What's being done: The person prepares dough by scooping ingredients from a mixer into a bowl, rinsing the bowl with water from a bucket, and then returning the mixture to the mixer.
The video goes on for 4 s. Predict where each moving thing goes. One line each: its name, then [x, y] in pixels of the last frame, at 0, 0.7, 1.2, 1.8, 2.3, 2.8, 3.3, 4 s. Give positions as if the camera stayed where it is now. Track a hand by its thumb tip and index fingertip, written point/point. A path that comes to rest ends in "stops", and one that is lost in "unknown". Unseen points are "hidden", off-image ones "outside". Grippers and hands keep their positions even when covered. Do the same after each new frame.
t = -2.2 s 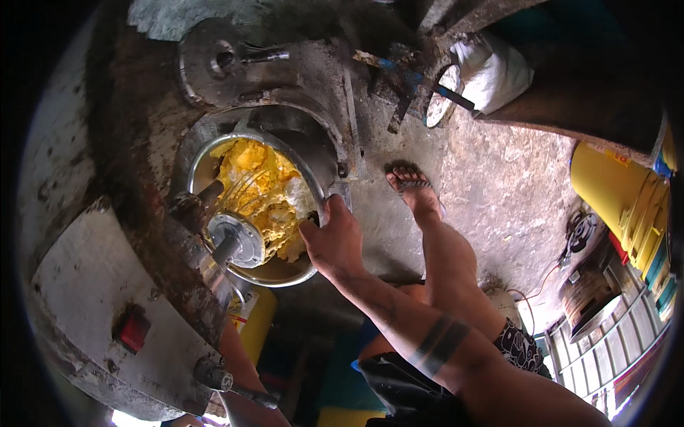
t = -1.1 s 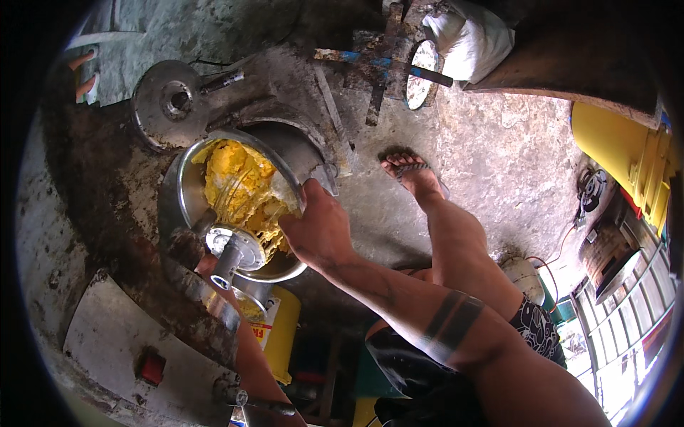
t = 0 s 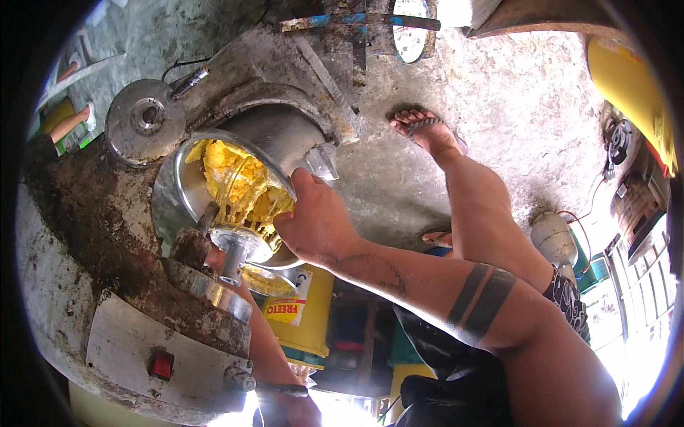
steel mixing bowl of yellow dough: [235, 201] [259, 184] [279, 225] [262, 230] stops
metal wire whisk attachment: [242, 233] [263, 217] [266, 203] [251, 201] [241, 175] [260, 206] [239, 166] [231, 133]
left hand: [226, 243]/[217, 238] [245, 236]/[234, 230] [226, 213]/[215, 208] [257, 217]/[243, 212] [259, 202]/[237, 203] [270, 229]/[246, 218] [240, 201]/[231, 192] [223, 165]/[223, 156]
right hand: [293, 215]/[300, 193] [313, 195]/[327, 167] [245, 189]/[241, 179] [244, 195]/[230, 185] [237, 154]/[234, 143] [267, 188]/[253, 181] [236, 143]/[234, 116] [225, 125]/[231, 115]

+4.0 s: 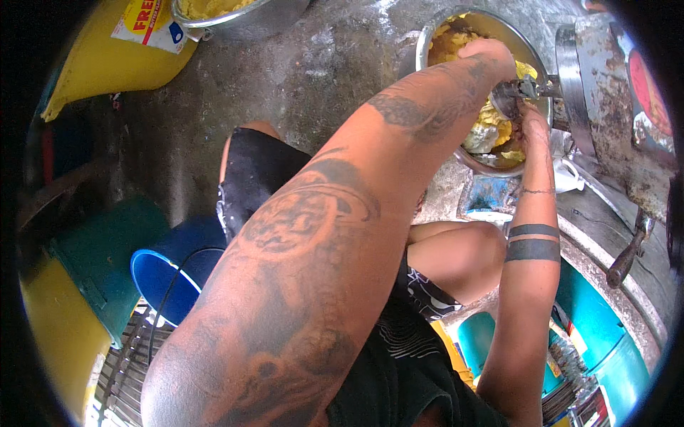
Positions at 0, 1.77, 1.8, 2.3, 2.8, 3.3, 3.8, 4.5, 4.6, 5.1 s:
metal wire whisk attachment: [511, 98] [503, 93] [503, 90] [497, 83] [507, 88] [504, 84] [488, 85] [490, 84] [487, 87] [481, 79]
left hand: [499, 71]/[492, 66] [489, 89]/[481, 80] [490, 88]/[482, 80] [471, 73]/[466, 68] [494, 82]/[484, 74] [486, 78]/[480, 73] [473, 77]/[461, 70] [469, 77]/[459, 62] [463, 85]/[456, 64] [453, 78]/[450, 57]
right hand: [516, 99]/[514, 103] [512, 95]/[510, 101] [512, 94]/[510, 100] [508, 92]/[511, 96] [517, 97]/[514, 98] [510, 93]/[513, 97] [497, 95]/[498, 101] [504, 105]/[508, 99] [503, 105]/[504, 96] [489, 96]/[507, 84]

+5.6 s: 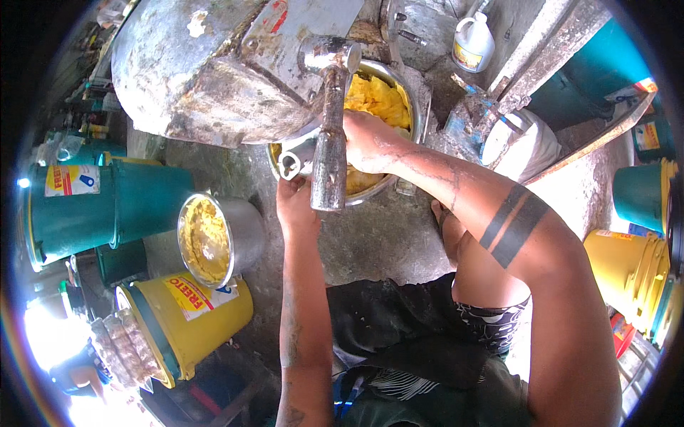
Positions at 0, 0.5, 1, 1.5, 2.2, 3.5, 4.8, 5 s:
metal wire whisk attachment: [306, 155] [349, 123] [340, 114] [347, 118] [340, 121] [344, 119] [345, 114] [346, 110]
left hand: [313, 174]/[302, 167] [332, 126]/[325, 134] [327, 112]/[318, 120] [336, 134]/[327, 138] [323, 134]/[314, 136] [331, 134]/[325, 136] [333, 132]/[327, 133] [333, 131]/[329, 131]
right hand: [329, 148]/[336, 128] [363, 112]/[368, 115] [359, 110]/[358, 112] [354, 114]/[361, 115] [345, 115]/[346, 119] [348, 115]/[356, 120] [353, 112]/[357, 114] [351, 106]/[355, 111]

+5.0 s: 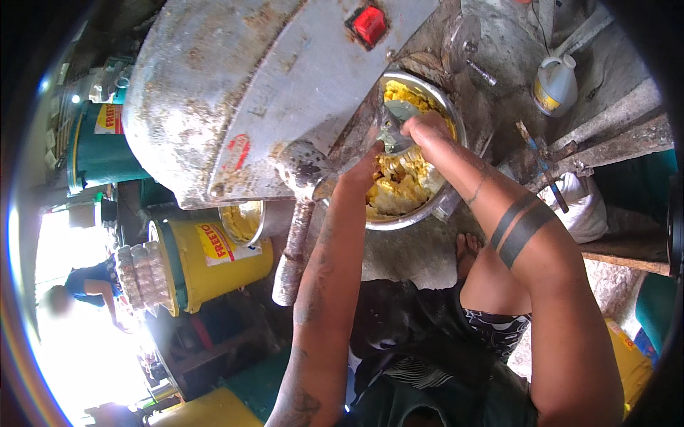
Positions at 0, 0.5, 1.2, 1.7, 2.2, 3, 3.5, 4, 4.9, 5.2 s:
metal wire whisk attachment: [397, 127] [403, 133] [400, 149] [402, 150] [389, 148] [395, 132] stops
left hand: [378, 144]/[375, 141] [383, 149]/[379, 148] [374, 156]/[373, 154] [391, 162]/[382, 157] [380, 165]/[366, 144] [380, 143]/[375, 140] [380, 137]/[379, 140] [379, 134]/[376, 135] [375, 138]/[372, 137] [372, 139]/[368, 140]
right hand: [401, 126]/[405, 131] [407, 136]/[421, 136] [411, 127]/[417, 116] [391, 126]/[406, 124] [392, 132]/[405, 126] [394, 112]/[410, 116] [403, 117]/[407, 116] [396, 108]/[402, 107] [394, 111]/[399, 111] [410, 109]/[411, 104]

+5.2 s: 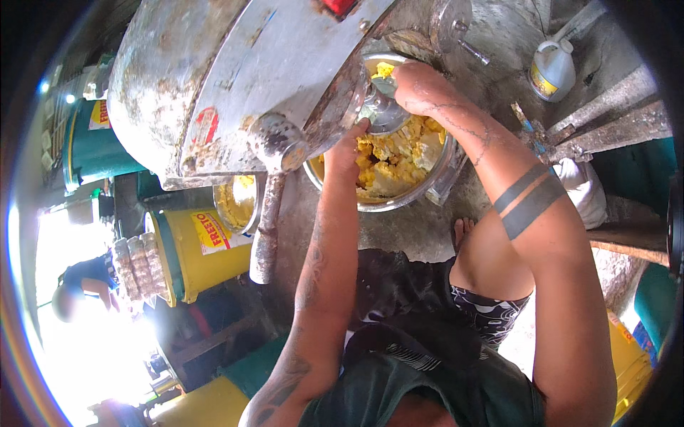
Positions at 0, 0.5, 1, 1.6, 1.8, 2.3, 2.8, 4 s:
metal wire whisk attachment: [384, 108] [390, 111] [388, 111] [388, 112] [387, 123] [400, 125] [394, 122] [399, 124]
left hand: [363, 120]/[359, 122] [376, 112]/[367, 99] [389, 118]/[356, 111] [397, 120]/[355, 129] [414, 129]/[365, 141] [376, 133]/[359, 118] [378, 133]/[372, 116] [388, 134]/[375, 141]
right hand: [402, 90]/[402, 85] [387, 126]/[395, 125] [394, 127]/[397, 128] [401, 106]/[405, 107] [404, 105]/[410, 106] [411, 108]/[417, 115] [408, 111]/[414, 113] [399, 98]/[404, 98]

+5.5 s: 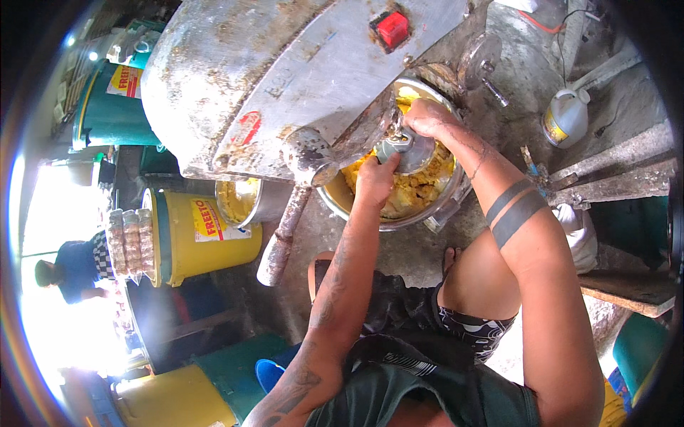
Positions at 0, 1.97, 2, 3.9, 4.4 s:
metal handwheel with crank handle: [481, 61] [484, 68] [493, 67] [505, 81] hidden
left hand: [396, 155]/[391, 162] [113, 62]/[112, 46] [115, 39]/[112, 21] unknown
right hand: [400, 122]/[413, 120] [512, 53]/[522, 61] [526, 47]/[534, 54] [513, 69]/[517, 64] [494, 72]/[497, 59]

